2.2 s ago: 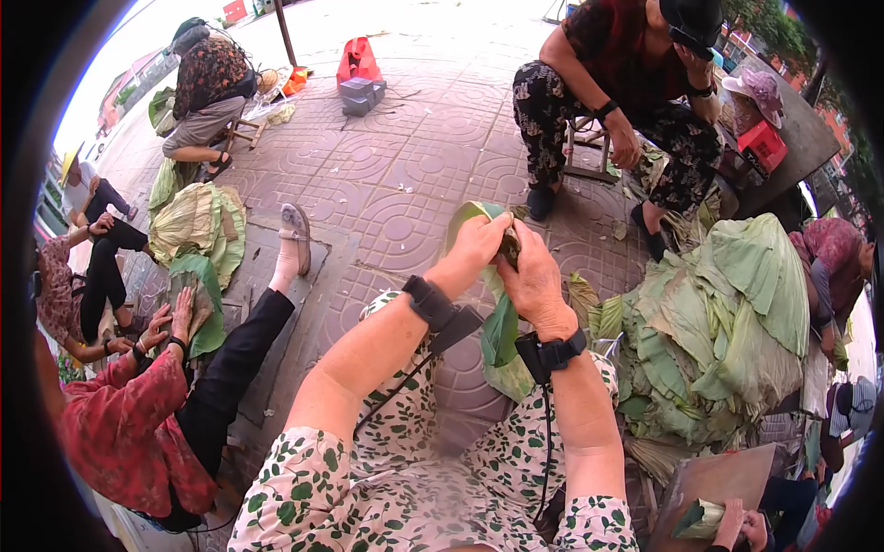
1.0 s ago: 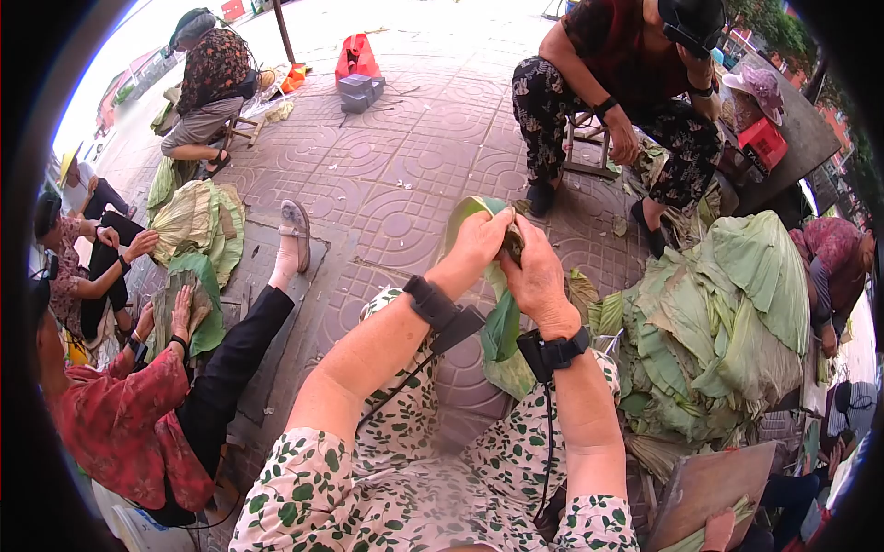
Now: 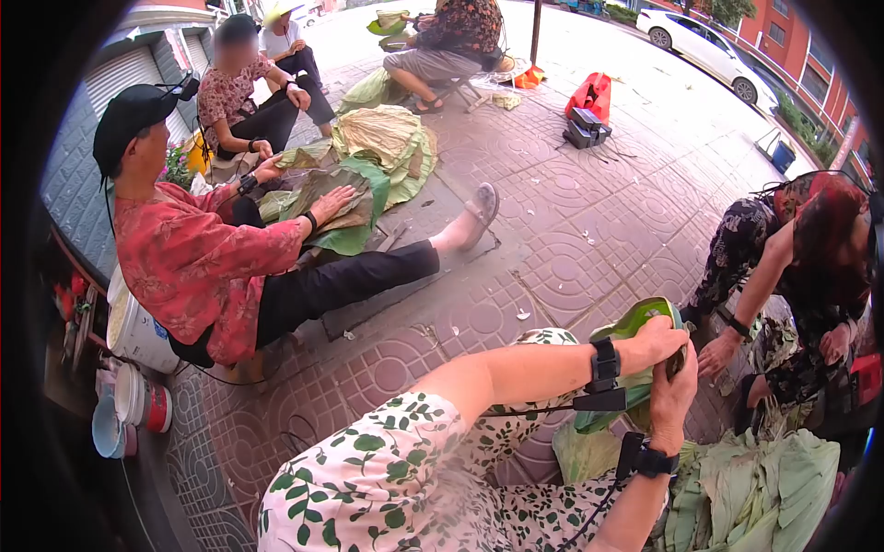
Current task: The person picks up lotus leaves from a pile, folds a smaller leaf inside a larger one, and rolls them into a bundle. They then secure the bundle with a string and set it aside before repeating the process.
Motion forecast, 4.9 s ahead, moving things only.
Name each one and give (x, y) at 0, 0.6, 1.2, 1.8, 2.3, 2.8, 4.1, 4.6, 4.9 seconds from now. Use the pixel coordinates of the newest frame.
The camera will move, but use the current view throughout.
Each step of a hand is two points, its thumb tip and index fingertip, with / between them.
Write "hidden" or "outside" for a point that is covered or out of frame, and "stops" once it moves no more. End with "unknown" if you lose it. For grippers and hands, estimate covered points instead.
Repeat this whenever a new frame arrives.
bunch of green lotus leaves: (635, 345) (636, 342) (638, 341) (635, 343) (654, 336) (657, 340) (657, 307) (629, 276) (646, 317)
brownish dried lotus leaf: (675, 359) (675, 359) (677, 359) (676, 360) (681, 346) (683, 343) (691, 331) (709, 337) (666, 299)
left hand: (682, 335)/(674, 346) (681, 336)/(674, 344) (684, 336)/(674, 343) (683, 336)/(674, 343) (683, 322)/(686, 324) (684, 319)/(688, 321) (682, 321)/(682, 325) (657, 282)/(658, 291) (661, 297)/(668, 306)
right hand: (662, 358)/(687, 336) (664, 357)/(688, 335) (664, 356)/(689, 336) (663, 359)/(689, 336) (665, 355)/(694, 334) (673, 354)/(691, 331) (679, 334)/(688, 324) (712, 343)/(726, 328) (665, 334)/(680, 311)

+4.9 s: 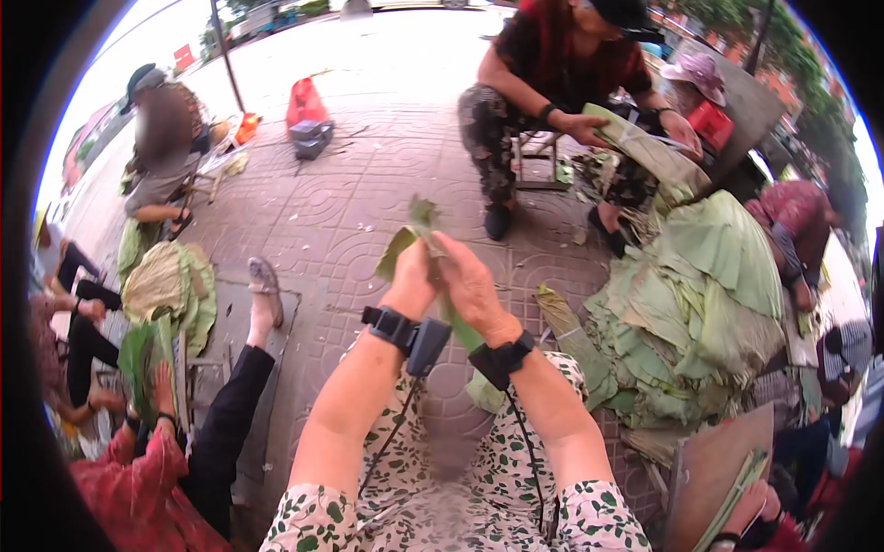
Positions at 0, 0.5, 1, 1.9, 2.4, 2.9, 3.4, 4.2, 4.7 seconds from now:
bunch of green lotus leaves: (421, 262) (518, 305) (529, 349) (531, 351) (532, 349) (528, 352) (530, 352) (526, 348) (532, 331)
brownish dried lotus leaf: (425, 235) (537, 265) (562, 290) (576, 303) (577, 300) (569, 296) (569, 301) (565, 302) hidden
left hand: (426, 234)/(439, 235) (499, 249)/(514, 253) (536, 281)/(545, 283) (541, 280)/(549, 286) (539, 277)/(547, 284) (535, 278)/(542, 283) (537, 275)/(563, 288) (538, 277)/(553, 287) (516, 261)/(535, 265)
right hand: (443, 263)/(440, 235) (516, 285)/(523, 254) (535, 322)/(552, 285) (543, 325)/(562, 286) (539, 329)/(560, 287) (534, 329)/(554, 285) (534, 328)/(551, 292) (529, 326)/(545, 293) (570, 295)/(587, 268)

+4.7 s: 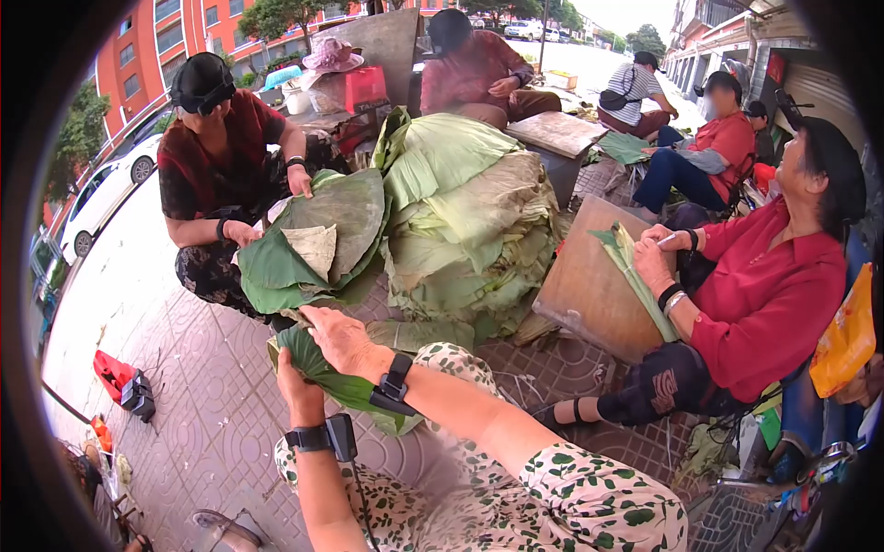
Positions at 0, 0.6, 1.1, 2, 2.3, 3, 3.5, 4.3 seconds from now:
bunch of green lotus leaves: (331, 375) (330, 389) (299, 395) (325, 431) (313, 377) (353, 346) (343, 374) (337, 383)
left hand: (281, 348)/(295, 336) (278, 352)/(287, 346) (263, 362)/(277, 352) (303, 407)/(294, 395) (294, 410)/(290, 404) (303, 391)/(309, 388) (297, 400)/(301, 398) (295, 399)/(299, 398)
right hand: (317, 333)/(307, 308) (305, 372)/(292, 345) (295, 386)/(281, 353) (294, 393)/(276, 373) (294, 340)/(286, 315) (362, 301)/(360, 282) (345, 341)/(340, 320) (319, 358)/(314, 334)

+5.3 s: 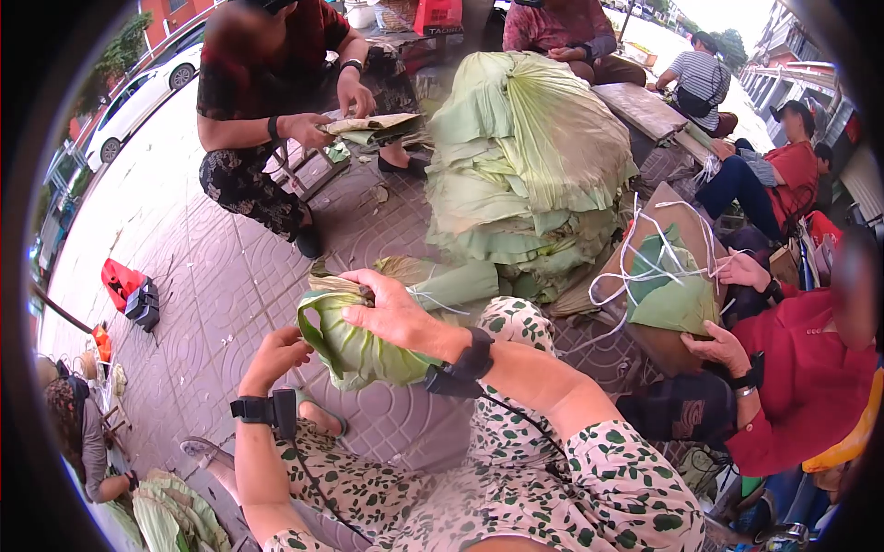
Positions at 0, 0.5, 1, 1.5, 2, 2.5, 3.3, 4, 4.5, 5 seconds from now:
bunch of green lotus leaves: (356, 335) (357, 337) (357, 331) (357, 333) (351, 332) (367, 323) (348, 353) (340, 356) (344, 350) (344, 346)
left hand: (306, 347)/(313, 342) (309, 349)/(314, 343) (308, 346)/(311, 337) (308, 348)/(310, 339) (304, 348)/(304, 340) (266, 415)/(264, 416) (313, 442)/(306, 442) (313, 437)/(310, 438) (311, 441)/(308, 441) (302, 466)/(288, 470)
right hand: (343, 313)/(340, 281) (342, 317)/(338, 284) (345, 306)/(342, 273) (345, 314)/(342, 281) (348, 310)/(344, 277) (372, 282)/(372, 251) (364, 292)/(359, 257) (353, 298)/(347, 263) stops

